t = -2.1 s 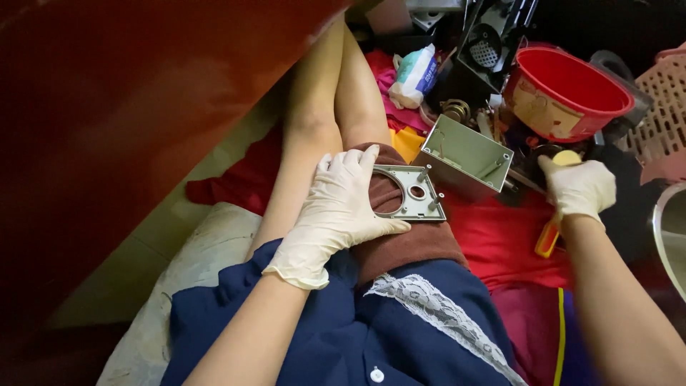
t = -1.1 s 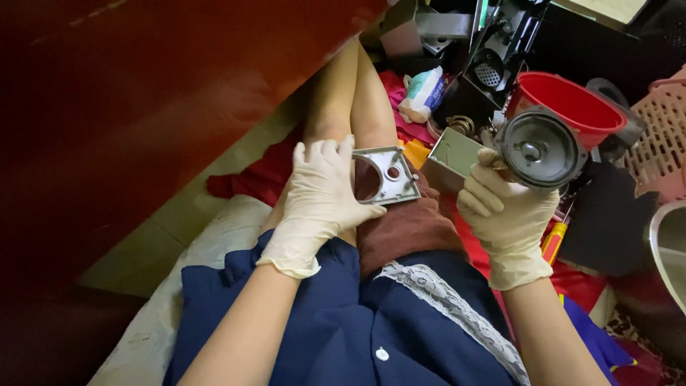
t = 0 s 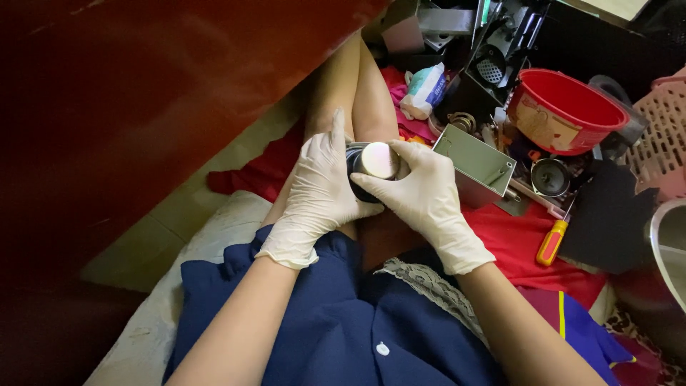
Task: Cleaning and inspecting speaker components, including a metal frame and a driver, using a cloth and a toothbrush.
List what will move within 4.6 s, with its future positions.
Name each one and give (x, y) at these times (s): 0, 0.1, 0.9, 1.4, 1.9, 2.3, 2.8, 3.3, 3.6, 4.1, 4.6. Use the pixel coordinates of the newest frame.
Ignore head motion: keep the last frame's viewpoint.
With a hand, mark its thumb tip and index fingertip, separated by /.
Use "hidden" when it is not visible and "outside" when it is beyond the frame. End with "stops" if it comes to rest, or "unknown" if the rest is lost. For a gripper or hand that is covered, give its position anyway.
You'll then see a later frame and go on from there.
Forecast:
gray rectangular speaker frame plate: (354, 161) (354, 161) (369, 168) stops
black speaker driver with brass-colored magnet: (373, 166) (375, 166) (452, 175) (455, 186) (469, 201) (450, 187) (458, 172) (364, 157) (369, 160) (410, 136) (472, 203)
left hand: (378, 209)/(340, 112) (380, 211)/(342, 113) (435, 132)/(466, 137) (446, 146)/(463, 151) (472, 162)/(472, 167) (434, 145)/(466, 161) (413, 132)/(461, 155) (465, 202)/(464, 180) (469, 202)/(467, 183) (473, 200)/(469, 179) (464, 163)/(493, 176)
right hand: (357, 184)/(383, 148) (359, 179)/(387, 146) (498, 184)/(490, 139) (490, 223)/(477, 233) (501, 204)/(487, 213) (508, 200)/(492, 173) (451, 186)/(463, 154) (370, 181)/(359, 134) (371, 183)/(362, 136) (407, 162)/(408, 114) (493, 224)/(470, 176)

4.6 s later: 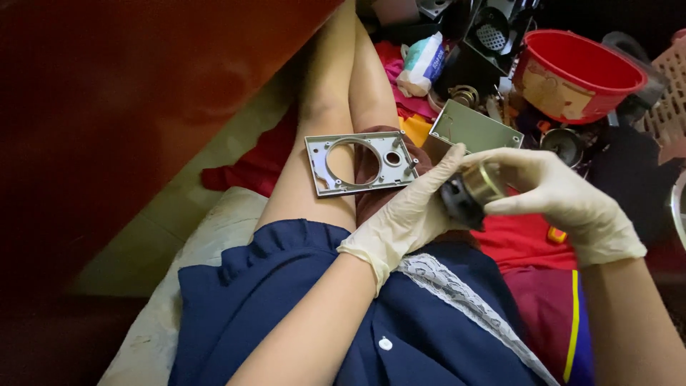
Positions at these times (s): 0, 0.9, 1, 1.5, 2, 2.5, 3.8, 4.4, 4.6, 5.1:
black speaker driver with brass-colored magnet: (472, 193) (449, 188) (449, 189) (453, 188) (454, 188) (456, 190) (566, 148) (555, 148) stops
silver speaker driver with gray magnet: (562, 146) (562, 146) (562, 146) (575, 163) (587, 180) (505, 232) (500, 238) (518, 240) (511, 242) (536, 226)
small wooden-handled metal tool: hidden hidden hidden hidden hidden (497, 195) (497, 195) (501, 192) (503, 191) (527, 173)
left hand: (460, 152)/(493, 163) (443, 153)/(448, 167) (441, 154)/(454, 168) (440, 154)/(468, 168) (442, 152)/(469, 167) (446, 155)/(472, 170) (455, 165)/(473, 182) (511, 227)/(503, 225) (490, 218)/(488, 219) (529, 238)/(524, 237)
right hand: (495, 214)/(470, 164) (534, 157)/(579, 175) (535, 159)/(578, 177) (561, 142)/(581, 163) (619, 172)/(560, 171) (495, 251)/(520, 262) (551, 149)/(572, 168) (499, 178)/(512, 186) (499, 184)/(505, 185) (530, 171)/(538, 170)

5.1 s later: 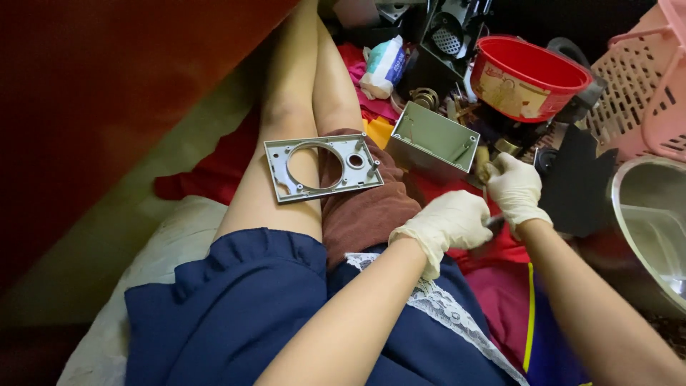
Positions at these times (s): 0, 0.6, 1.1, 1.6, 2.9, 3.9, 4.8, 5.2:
gray rectangular speaker frame plate: (323, 167) (323, 167) (323, 167) (323, 167) (355, 159) (204, 147) (216, 149) (219, 149)
silver speaker driver with gray magnet: (491, 223) (428, 118) (352, 128) (314, 171) (351, 167) (370, 183) (350, 170) (352, 168)
small wooden-handled metal tool: (483, 172) hidden hidden hidden hidden (480, 192) stops
left hand: (485, 235)/(481, 234) (399, 142)/(413, 154) (253, 96)/(271, 104) (242, 117)/(261, 128) (348, 118)/(357, 135) (340, 136)/(394, 156) (247, 119)/(248, 131) (238, 161)/(240, 162)
right hand: (488, 169)/(495, 169) (528, 155)/(420, 113) (347, 186)/(346, 99) (328, 211)/(300, 149) (422, 143)/(415, 164) (422, 221)/(435, 243) (346, 168)/(354, 143) (350, 159)/(354, 141)

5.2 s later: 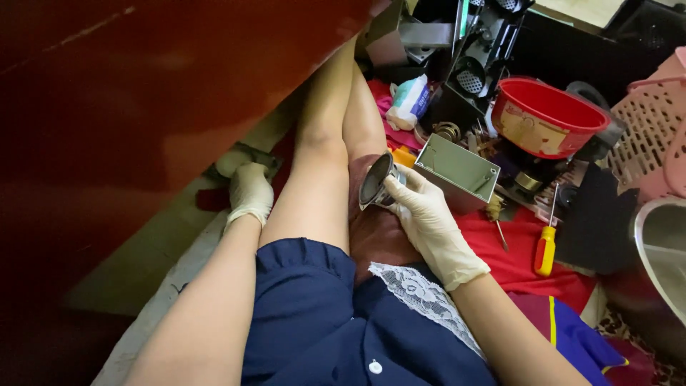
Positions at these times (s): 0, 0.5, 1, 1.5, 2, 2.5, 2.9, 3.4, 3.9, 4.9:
gray rectangular speaker frame plate: (248, 163) (312, 143) (329, 137) (338, 140) stops
silver speaker driver with gray magnet: (382, 181) (383, 182) (411, 170) (404, 191) (398, 190) (403, 192) (412, 195) (415, 199) (414, 198) (388, 192)
white and teal toothbrush: hidden hidden hidden hidden hidden hidden hidden (665, 288) outside (595, 197)
left hand: (267, 174)/(267, 175) (337, 130)/(332, 118) (379, 119)/(393, 146) (394, 155)/(418, 162) (384, 157)/(423, 174) (391, 161)/(425, 178) (402, 164)/(433, 177) (406, 168)/(442, 184) (404, 168)/(440, 182) (382, 148)/(392, 163)
right hand: (379, 173)/(381, 158) (384, 172)/(380, 161) (409, 185)/(411, 150) (410, 219)/(420, 150) (595, 213)/(588, 232) (583, 212)/(585, 213) (681, 302)/outside (685, 300)/outside outside (625, 228)/(628, 232)

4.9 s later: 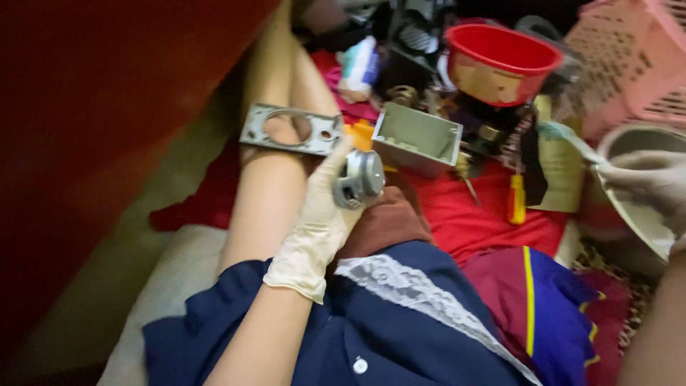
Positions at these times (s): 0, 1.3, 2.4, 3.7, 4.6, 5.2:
silver speaker driver with gray magnet: (359, 178) (377, 171) (371, 177) (347, 164) (341, 155) (347, 158)
white and teal toothbrush: (579, 145) (433, 193) (429, 159) (408, 164) (404, 159) (403, 159)
left hand: (344, 132)/(359, 146) (422, 185)/(368, 134) (418, 210)/(369, 136) (317, 118)/(347, 139) (296, 124)/(332, 138) (307, 120)/(332, 136)
right hand: (611, 173)/(614, 176) (439, 200)/(432, 194) (443, 194)/(439, 147) (446, 143)/(430, 155) (439, 145)/(418, 148) (437, 140)/(422, 163)

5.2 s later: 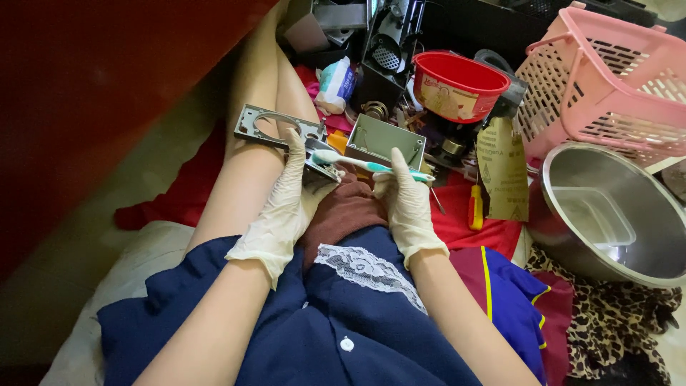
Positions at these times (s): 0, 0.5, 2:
silver speaker driver with gray magnet: (322, 161) (319, 162) (353, 179)
white and teal toothbrush: (372, 166) (385, 171) (413, 170)
left hand: (287, 120)/(306, 143) (288, 117)/(308, 145) (383, 218)/(355, 139)
right hand: (401, 149)/(389, 170) (408, 152)/(399, 174) (436, 156)/(431, 172)

